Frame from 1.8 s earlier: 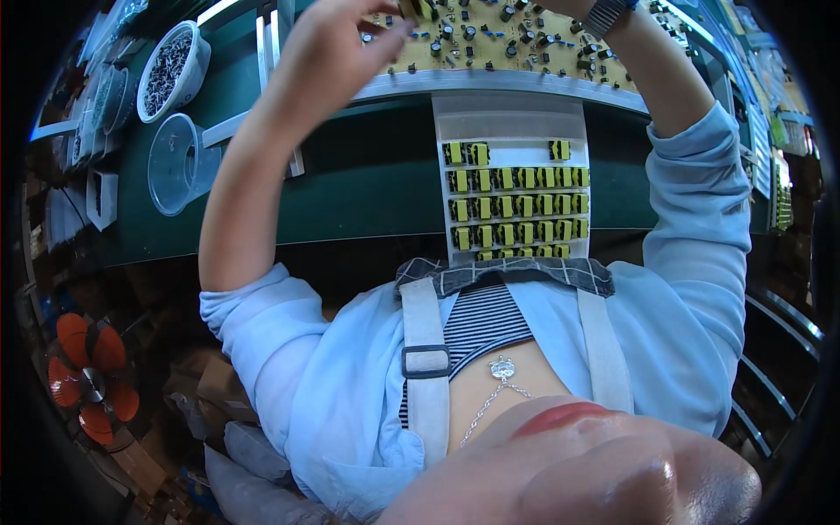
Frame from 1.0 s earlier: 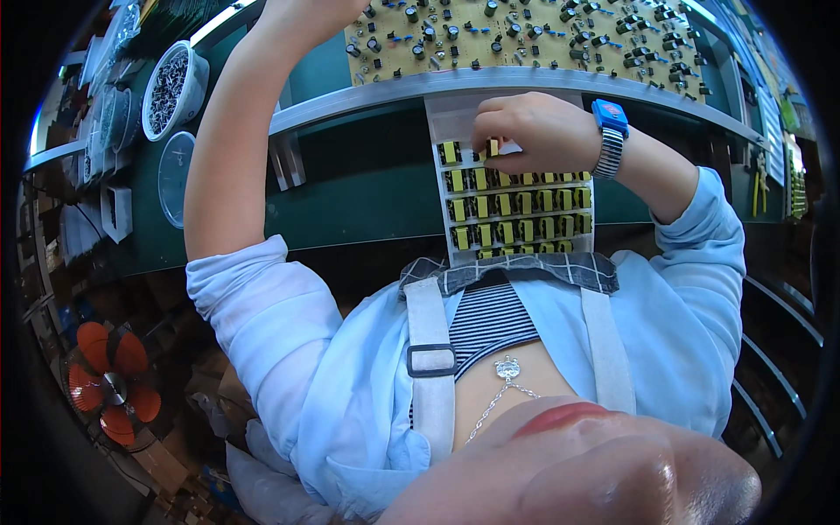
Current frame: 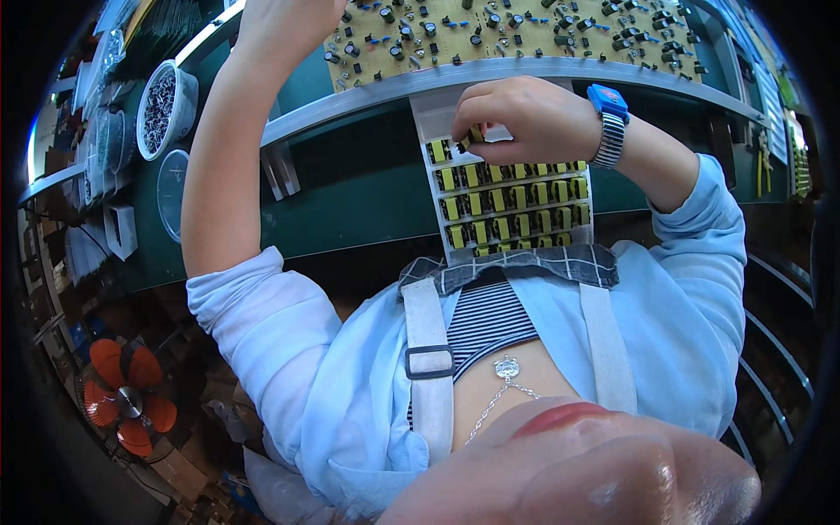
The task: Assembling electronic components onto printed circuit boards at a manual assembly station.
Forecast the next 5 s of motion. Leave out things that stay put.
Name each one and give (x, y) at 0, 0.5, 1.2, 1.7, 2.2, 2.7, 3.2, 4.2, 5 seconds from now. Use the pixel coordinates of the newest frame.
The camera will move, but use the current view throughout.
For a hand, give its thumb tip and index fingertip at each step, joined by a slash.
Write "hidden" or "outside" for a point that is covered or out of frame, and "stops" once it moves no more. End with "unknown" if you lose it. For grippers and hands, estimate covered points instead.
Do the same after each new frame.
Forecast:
yellow and black transformer: (455, 108) (442, 64) hidden hidden hidden hidden hidden hidden hidden
yellow and black transformer: (438, 151) (438, 151) (438, 156) (427, 130) (370, 30) (373, 24) (365, 22) stops
yellow and black transformer: (493, 172) (493, 172) (493, 172) (493, 172) (493, 172) (500, 169) (473, 88) (442, 53) (449, 49)
yellow and black transformer: (446, 179) (446, 179) (446, 179) (446, 179) (446, 179) (446, 179) (446, 179) (407, 114) (368, 62)
left hand: outside outside (416, 171)/(426, 162) (400, 156)/(413, 135) (337, 50)/(341, 16) (358, 35)/(369, 7) (427, 163)/(441, 136) (381, 148)/(388, 118) (361, 79)/(367, 52)

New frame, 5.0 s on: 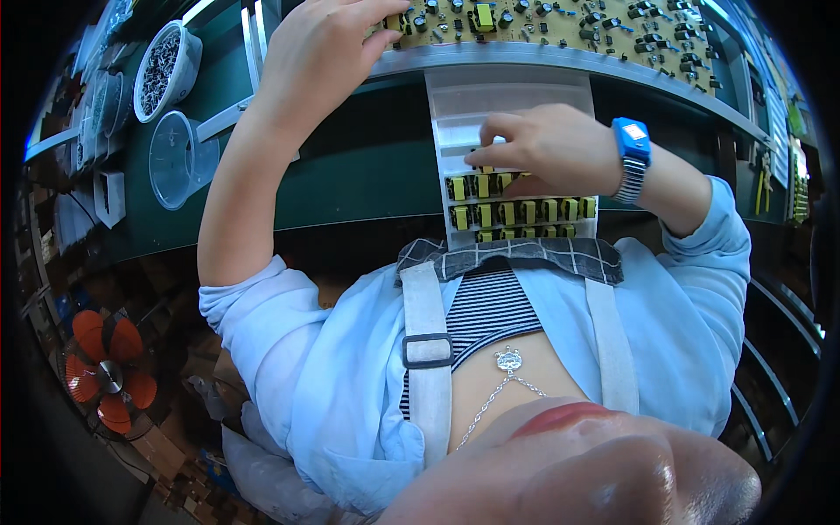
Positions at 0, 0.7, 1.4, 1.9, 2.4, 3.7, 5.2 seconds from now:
yellow and black transformer: (483, 161) (500, 158) (460, 178) (460, 178) (493, 105) hidden hidden
left hand: (394, 31)/(405, 5) (435, 34)/(448, 8) (319, 55)/(326, 61) (326, 58)/(329, 69) (452, 124)/(457, 114) (534, 27)/outside (537, 153)/(560, 133)
right hand: (509, 176)/(488, 151) (511, 177)/(498, 160) (369, 78)/(373, 62) (397, 82)/(383, 66) (518, 109)/(487, 87) outside outside

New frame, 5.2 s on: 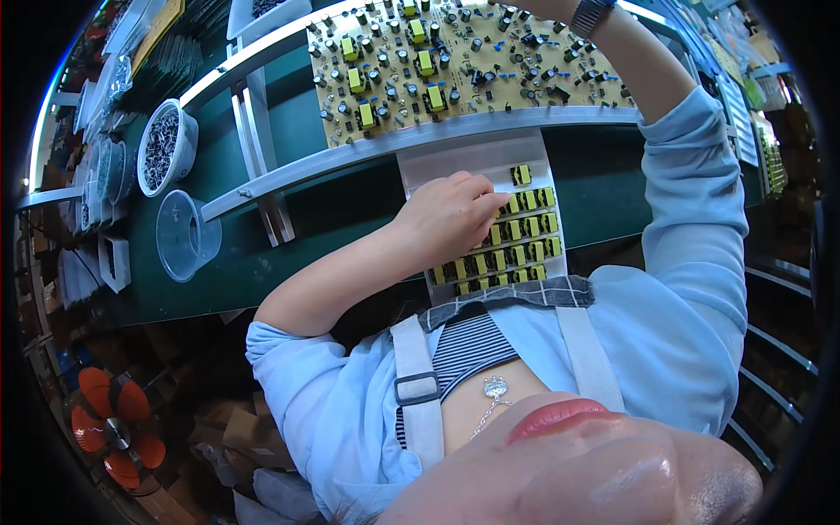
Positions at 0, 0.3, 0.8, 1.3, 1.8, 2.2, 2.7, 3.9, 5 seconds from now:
yellow and black transformer: hidden hidden (438, 142) (451, 161) (445, 165) (441, 158) (395, 102) hidden hidden
left hand: (487, 221)/(503, 199) (486, 218)/(502, 189) (460, 134)/(472, 121) (466, 170)/(469, 139) (454, 176)/(460, 142) (449, 167)/(455, 131) (386, 105)/(397, 74) (272, 114)/(270, 99) (305, 91)/(308, 83)
right hand: outside outside (480, 14)/(471, 1) outside outside outside outside (289, 60)/(280, 43) (342, 26)/(339, 20)

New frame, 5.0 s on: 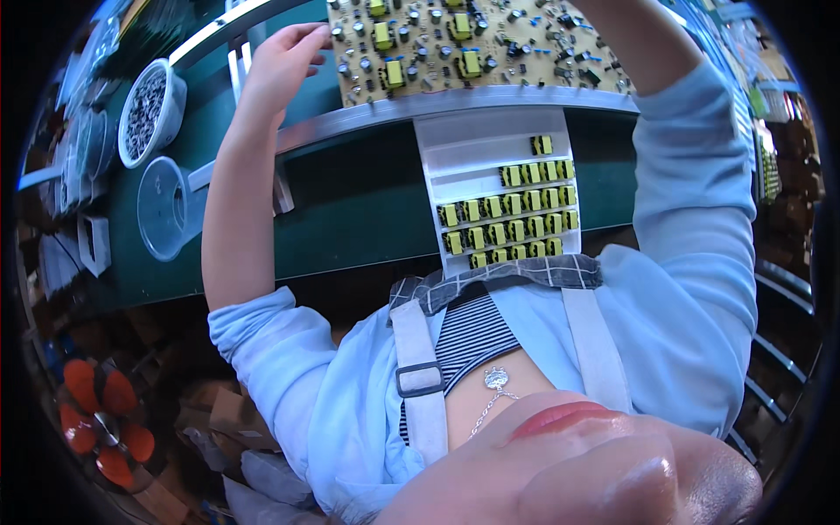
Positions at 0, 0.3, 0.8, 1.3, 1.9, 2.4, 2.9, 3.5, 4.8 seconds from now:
left hand: (328, 33)/(330, 27) (458, 12)/outside (572, 14)/(586, 11) (510, 3)/outside (490, 4)/outside (482, 8)/(495, 2) (477, 9)/(486, 0) (481, 5)/outside outside
right hand: outside (563, 9)/outside (551, 10)/(551, 6) (532, 12)/(535, 6) outside (505, 1)/outside (509, 2)/outside outside outside

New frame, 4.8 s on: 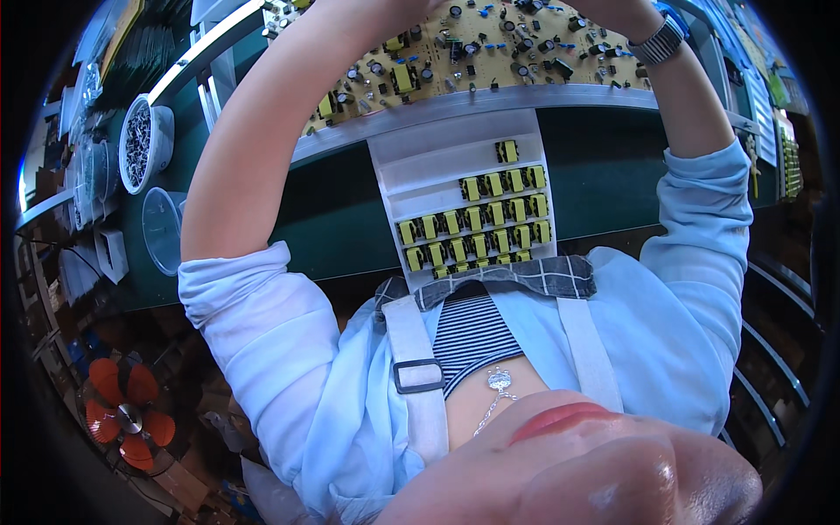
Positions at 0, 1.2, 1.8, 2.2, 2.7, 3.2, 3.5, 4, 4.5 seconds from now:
left hand: outside outside outside outside outside outside outside outside (505, 11)/(485, 6)
right hand: outside (515, 3)/outside outside outside outside outside stops

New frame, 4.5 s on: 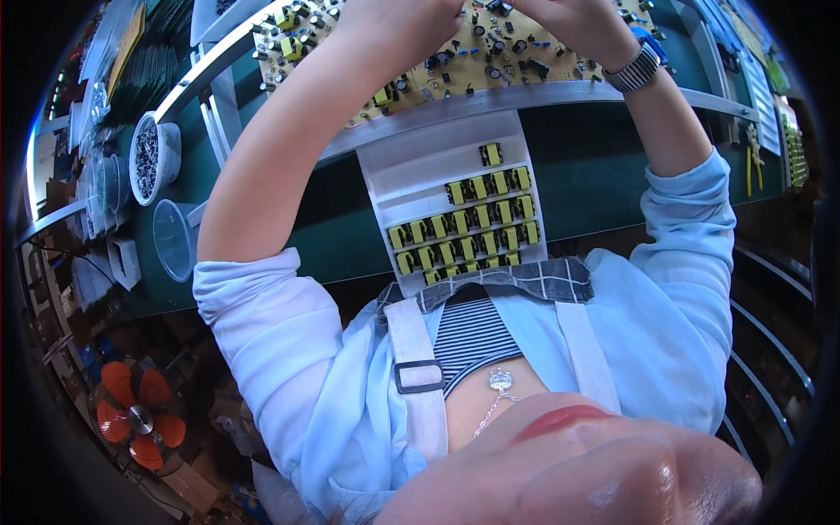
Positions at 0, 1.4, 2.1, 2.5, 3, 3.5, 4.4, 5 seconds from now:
left hand: (452, 22)/(434, 20) (301, 125)/(303, 108) (300, 112)/(303, 95) (390, 20)/(390, 12) (440, 7)/outside (440, 15)/(435, 7) (339, 56)/(343, 49) (394, 38)/(393, 31)
right hand: outside (378, 28)/(392, 18) (381, 18)/(385, 11) (441, 19)/(436, 9) (508, 4)/outside (499, 5)/outside (383, 50)/(378, 45) (512, 65)/(500, 49)

